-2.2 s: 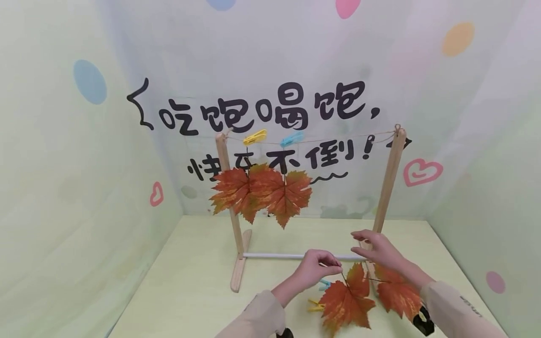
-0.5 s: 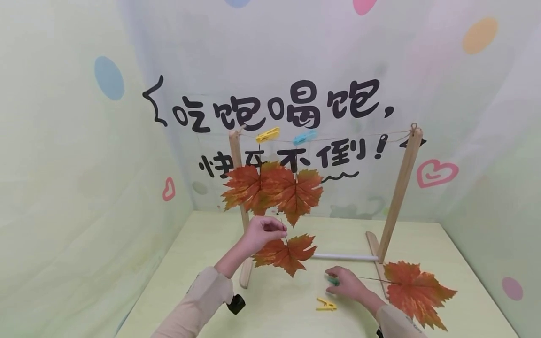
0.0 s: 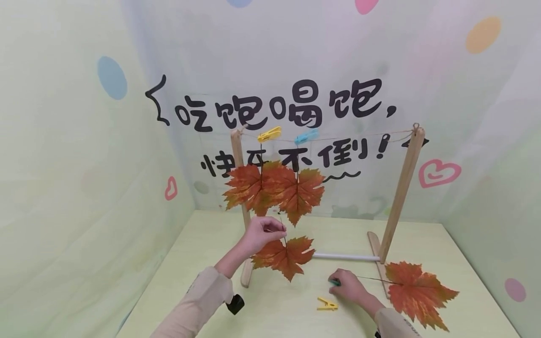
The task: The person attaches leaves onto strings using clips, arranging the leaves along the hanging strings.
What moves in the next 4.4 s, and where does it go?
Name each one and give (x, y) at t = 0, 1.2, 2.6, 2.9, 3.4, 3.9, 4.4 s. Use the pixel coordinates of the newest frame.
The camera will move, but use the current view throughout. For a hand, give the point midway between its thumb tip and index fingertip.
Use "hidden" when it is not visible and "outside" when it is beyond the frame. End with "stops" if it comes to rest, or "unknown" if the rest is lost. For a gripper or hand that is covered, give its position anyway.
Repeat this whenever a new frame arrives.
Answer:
orange maple leaf: (285, 255) (298, 243) (323, 225) (325, 216) (333, 207) (335, 193) (336, 192)
blue clothespin: (336, 282) (354, 241) (369, 181) (369, 173) (371, 165) (370, 155) (363, 146)
left hand: (277, 230) (295, 217) (324, 189) (326, 183) (329, 171) (329, 157) (330, 154)
right hand: (319, 284) (340, 241) (356, 183) (356, 175) (359, 165) (359, 156) (352, 144)

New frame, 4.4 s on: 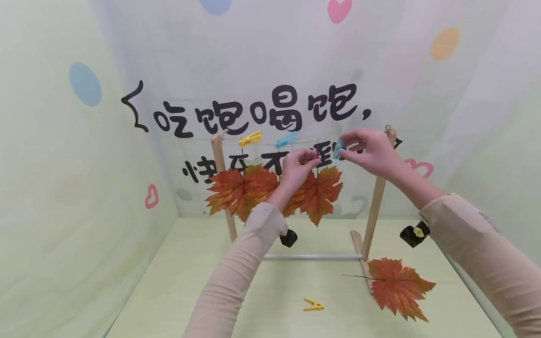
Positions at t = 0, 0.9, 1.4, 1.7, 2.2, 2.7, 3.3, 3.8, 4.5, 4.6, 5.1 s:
blue clothespin: (339, 148) (328, 132) (326, 132) (324, 134) (324, 133) (324, 132) (324, 134) stops
right hand: (330, 147) (325, 126) (323, 126) (320, 128) (321, 126) (322, 126) (320, 127) (319, 128) (321, 129) stops

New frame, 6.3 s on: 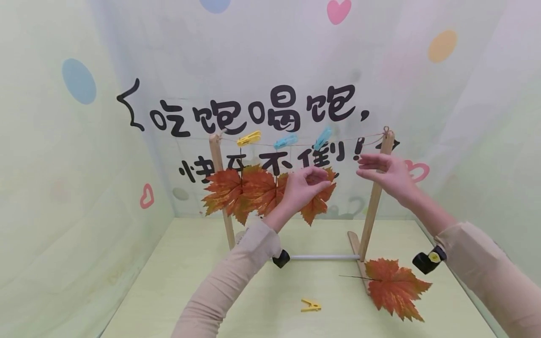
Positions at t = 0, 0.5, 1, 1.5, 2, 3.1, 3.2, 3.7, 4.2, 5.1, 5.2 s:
orange maple leaf: (395, 286) (395, 286) (395, 286) (395, 286) (395, 286) (396, 290) (396, 290) (397, 291) (386, 287) (363, 276) (362, 275)
left hand: (320, 179) (322, 200) (319, 220) (322, 233) (331, 248) (339, 277) (339, 278) (340, 279) (335, 268) (324, 245) (324, 244)
right hand: (348, 164) (357, 199) (366, 223) (366, 238) (368, 252) (366, 262) (367, 263) (366, 264) (366, 259) (362, 251) (361, 250)

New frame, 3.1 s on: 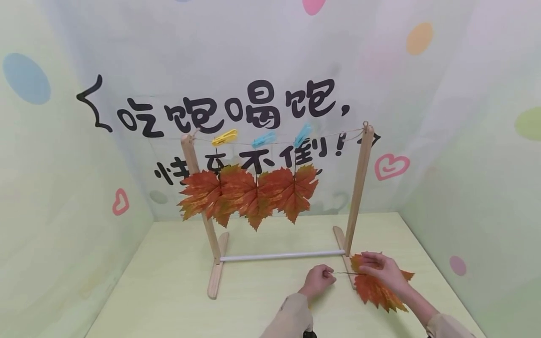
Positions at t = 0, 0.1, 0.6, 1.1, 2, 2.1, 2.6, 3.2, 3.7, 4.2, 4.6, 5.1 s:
orange maple leaf: (380, 285) (380, 285) (381, 287) (370, 284) (347, 275) (346, 274) (342, 282) (298, 268) (270, 266) (255, 271) (252, 277) (250, 277)
left hand: (325, 274) (325, 275) (326, 276) (321, 266) (308, 244) (309, 243) (314, 240) (285, 230) (259, 231) (250, 236) (247, 241) (248, 246)
right hand: (350, 258) (351, 259) (351, 260) (350, 256) (346, 247) (346, 247) (342, 241) (334, 244) (312, 255) (288, 276) (282, 292) (279, 304)

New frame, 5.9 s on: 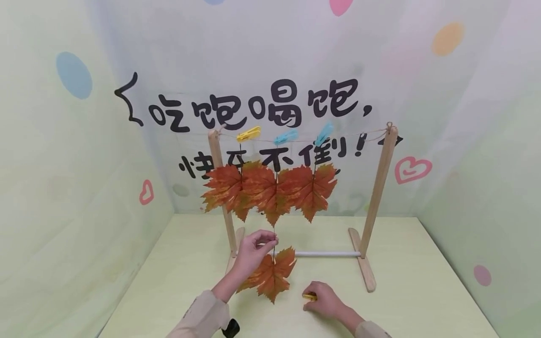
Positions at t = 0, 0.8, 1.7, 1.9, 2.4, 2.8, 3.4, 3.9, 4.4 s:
orange maple leaf: (272, 273) (291, 259) (306, 237) (311, 230) (325, 222) (328, 212) (341, 208) (344, 200) (347, 196)
yellow clothespin: (310, 297) (332, 281) (353, 223) (358, 211) (363, 189) (369, 176) (375, 161) (375, 151) (372, 150)
left hand: (268, 239) (286, 226) (304, 203) (310, 197) (323, 184) (328, 175) (338, 166) (340, 158) (342, 152)
right hand: (294, 300) (317, 282) (339, 226) (345, 214) (349, 193) (356, 179) (363, 164) (364, 155) (363, 150)

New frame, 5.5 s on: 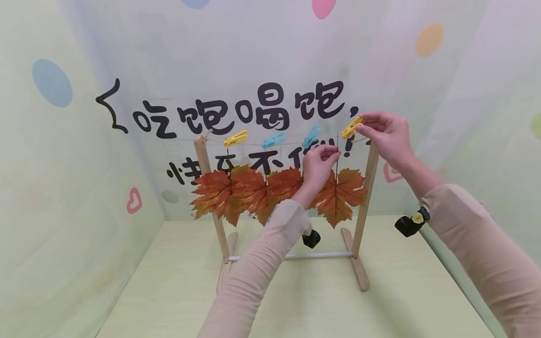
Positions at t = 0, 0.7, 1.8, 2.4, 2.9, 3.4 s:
left hand: (330, 151) (330, 150) (330, 151) (327, 153) (321, 165) (296, 177)
right hand: (346, 124) (342, 123) (340, 123) (349, 124) (353, 150) (348, 174)

